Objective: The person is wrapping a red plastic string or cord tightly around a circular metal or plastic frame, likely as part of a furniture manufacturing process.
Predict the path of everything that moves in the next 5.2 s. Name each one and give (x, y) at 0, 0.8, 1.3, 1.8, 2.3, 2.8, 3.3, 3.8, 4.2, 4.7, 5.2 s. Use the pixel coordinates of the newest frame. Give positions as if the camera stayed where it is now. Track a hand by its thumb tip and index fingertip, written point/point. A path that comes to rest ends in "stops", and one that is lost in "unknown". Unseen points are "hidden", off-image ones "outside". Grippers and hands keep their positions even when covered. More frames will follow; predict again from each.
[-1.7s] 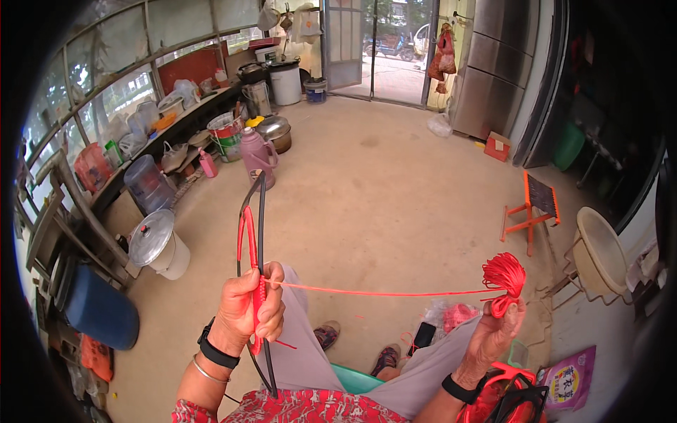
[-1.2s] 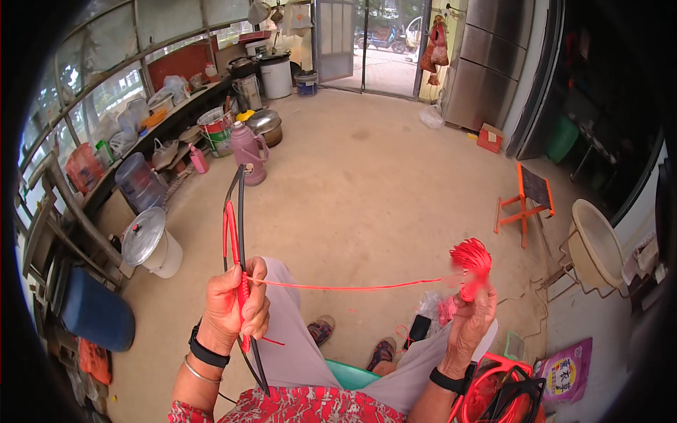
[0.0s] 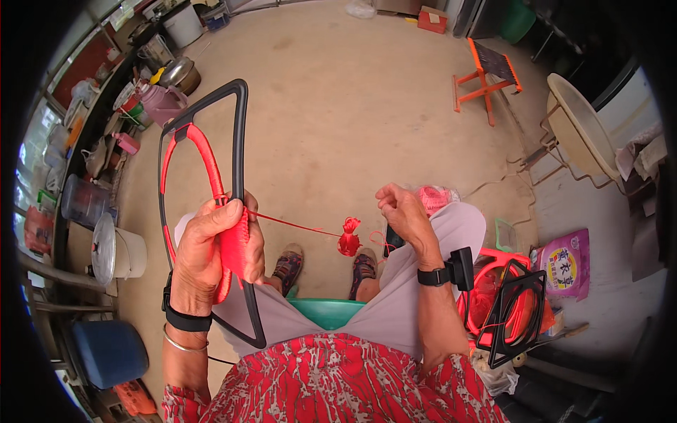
black square frame with red ring: (205, 209) (179, 196) (160, 235) (218, 265) (241, 274) (241, 275) (237, 274) (229, 279) (232, 281) (236, 280) (239, 280)
bundle of red plastic cord: (349, 239) (283, 263) (334, 220) (459, 189) (539, 256) (434, 246) (345, 278) (365, 277) (341, 289) (350, 287) (355, 285)
left hand: (229, 194)/(248, 212) (191, 193)/(217, 213) (195, 212)/(215, 231) (277, 230)/(282, 247) (298, 247)/(315, 268) (293, 252)/(311, 266) (284, 257)/(306, 262) (294, 261)/(302, 267) (291, 268)/(299, 268) (301, 279)/(311, 278) (302, 278)/(318, 276)
right hand: (384, 204)/(381, 197) (291, 264)/(278, 253) (328, 206)/(335, 200) (499, 161)/(468, 157) (574, 217)/(565, 223) (417, 244)/(415, 225) (324, 273)/(323, 275) (349, 265)/(350, 267) (322, 285)/(316, 279) (327, 287)/(325, 285) (330, 285)/(332, 285)

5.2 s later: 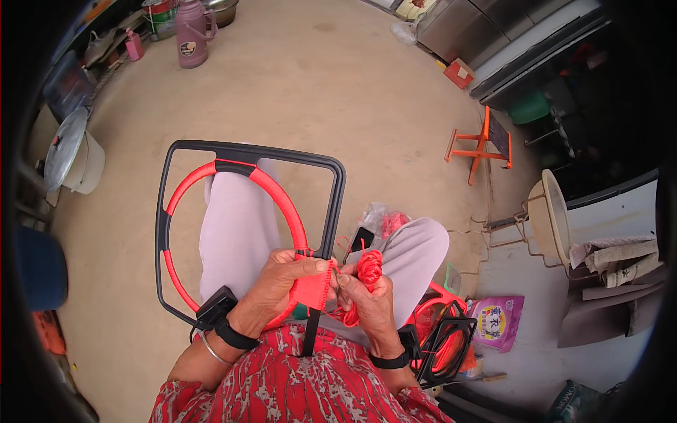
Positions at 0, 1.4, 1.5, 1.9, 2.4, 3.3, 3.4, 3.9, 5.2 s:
black square frame with red ring: (243, 243) (228, 240) (227, 238) (227, 238) (230, 239) (226, 239) (226, 239) (221, 238) (232, 238)
bundle of red plastic cord: (365, 281) (586, 328) (587, 306) (553, 186) (487, 195) (268, 223) (268, 224) (288, 225) (348, 244)
left hand: (322, 262)/(331, 264) (328, 251)/(331, 233) (327, 250)/(329, 239) (316, 232)/(313, 231) (279, 225)/(281, 229) (266, 225)/(266, 228) (264, 225)/(266, 228) (264, 228)/(271, 228) (294, 225)/(309, 220)

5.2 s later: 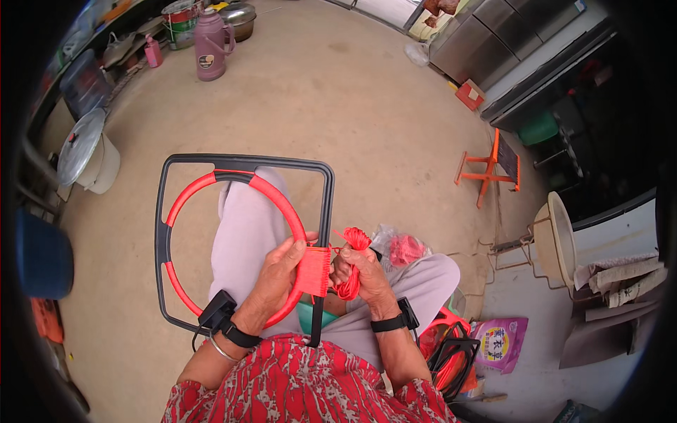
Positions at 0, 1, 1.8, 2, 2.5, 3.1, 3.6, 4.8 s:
black square frame with red ring: (240, 250) (253, 249) (240, 259) (239, 262) (246, 259) (250, 257) (247, 262) (249, 256)
bundle of red plastic cord: (352, 262) (372, 286) (364, 285) (366, 288) (367, 302) (382, 281) (281, 250) (304, 229)
left hand: (300, 240)/(315, 237) (282, 255)/(297, 260) (314, 258)/(317, 261) (312, 255)/(322, 260) (309, 260)/(328, 272) (304, 262)/(327, 263) (285, 260)/(282, 238) (285, 244)/(277, 227)
right hand: (344, 249)/(344, 259) (361, 288)/(365, 295) (355, 279)/(361, 286) (359, 283)/(364, 290) (361, 295)/(369, 304) (377, 270)/(374, 264) (305, 256)/(298, 241) (327, 266)/(341, 241)

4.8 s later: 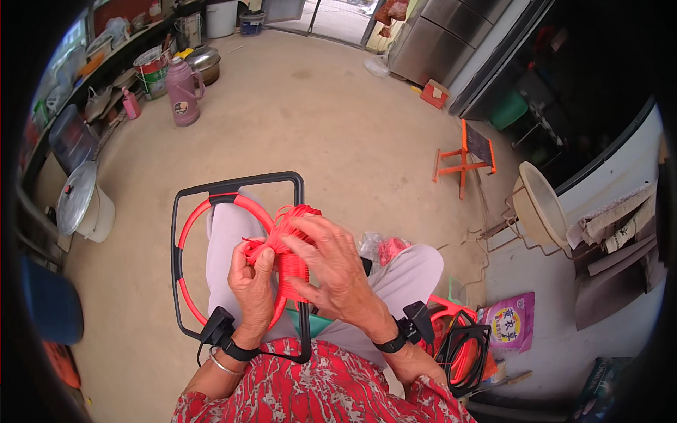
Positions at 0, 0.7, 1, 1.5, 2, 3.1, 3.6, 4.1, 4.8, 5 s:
black square frame with red ring: (239, 266) (227, 261) (220, 265) (230, 265) (241, 262) (235, 261) (240, 262) (239, 262) (214, 263) (218, 264)
bundle of red plastic cord: (280, 235) (475, 219) (504, 237) (506, 248) (505, 252) (483, 264) (488, 269) (492, 279) (450, 210) (334, 201)
left hand: (268, 251)/(260, 239) (267, 244)/(258, 231) (271, 244)/(269, 239) (329, 263)/(327, 257) (332, 266)/(324, 266) (324, 263)/(322, 261) (318, 256)/(314, 258) (316, 256)/(316, 251) (253, 265)/(254, 255) (262, 269)/(258, 256)
right hand: (304, 262)/(309, 237) (505, 190)/(488, 178) (528, 214)/(520, 204) (528, 224)/(522, 211) (531, 233)/(521, 228) (511, 251)/(500, 238) (516, 264)/(506, 248) (517, 273)/(509, 257) (452, 201)/(451, 185) (338, 214)/(341, 195)

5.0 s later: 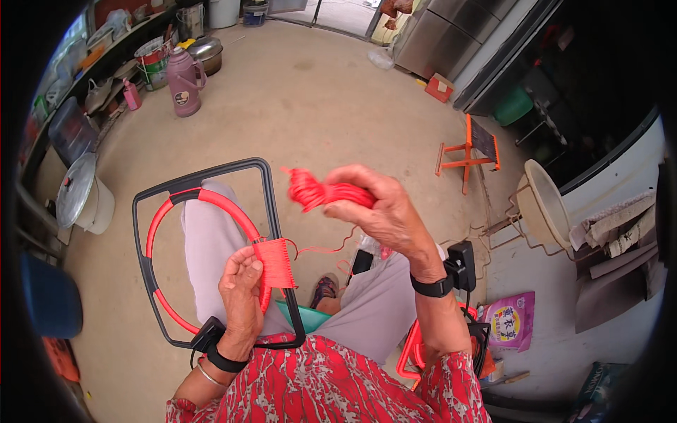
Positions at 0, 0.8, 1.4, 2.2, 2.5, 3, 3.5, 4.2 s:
bundle of red plastic cord: (330, 194) (255, 226) (296, 223) (250, 235) (235, 245) (242, 237) (312, 230) (367, 197)
left hand: (257, 262)/(253, 248) (236, 254)/(238, 241) (277, 252)/(258, 229) (240, 259)/(237, 258) (254, 253)/(253, 243) (263, 253)/(273, 243) (256, 246)/(269, 240) (253, 236)/(268, 238)
right hand: (334, 207)/(338, 187) (319, 229)/(319, 225) (253, 270)/(252, 246) (260, 260)/(257, 239) (267, 264)/(267, 240) (281, 265)/(275, 249) (311, 235)/(303, 215) (385, 176)/(367, 169)

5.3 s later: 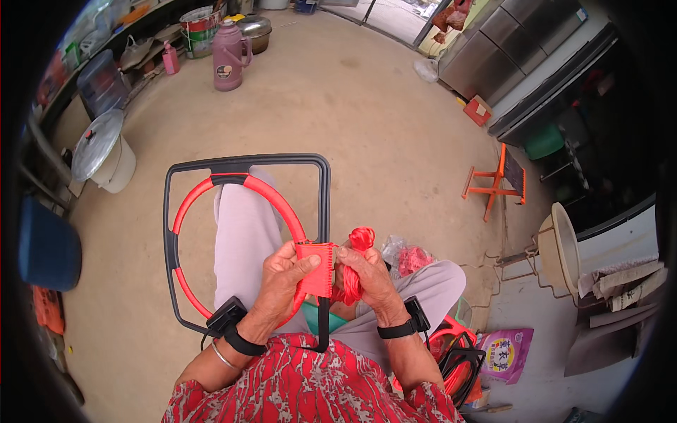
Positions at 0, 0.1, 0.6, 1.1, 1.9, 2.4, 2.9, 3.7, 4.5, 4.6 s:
bundle of red plastic cord: (354, 264) (363, 262) (361, 259) (383, 233) (279, 236) (268, 232) (257, 222) (286, 245) (353, 233) (358, 243)
left hand: (317, 256)/(317, 245) (317, 257)/(317, 246) (304, 256)/(287, 238) (308, 221)/(305, 225) (275, 248)/(274, 250) (273, 242)/(268, 246) (257, 237)/(254, 241) (280, 250)/(273, 250) (276, 235)/(280, 238) (279, 236)/(283, 238)
right hand: (343, 250)/(337, 249) (350, 243)/(352, 249) (346, 250)/(348, 257) (362, 241)/(371, 220) (285, 249)/(284, 231) (278, 240)/(287, 230) (274, 241)/(274, 199) (290, 250)/(282, 227) (403, 176)/(372, 184) (406, 174)/(381, 191)

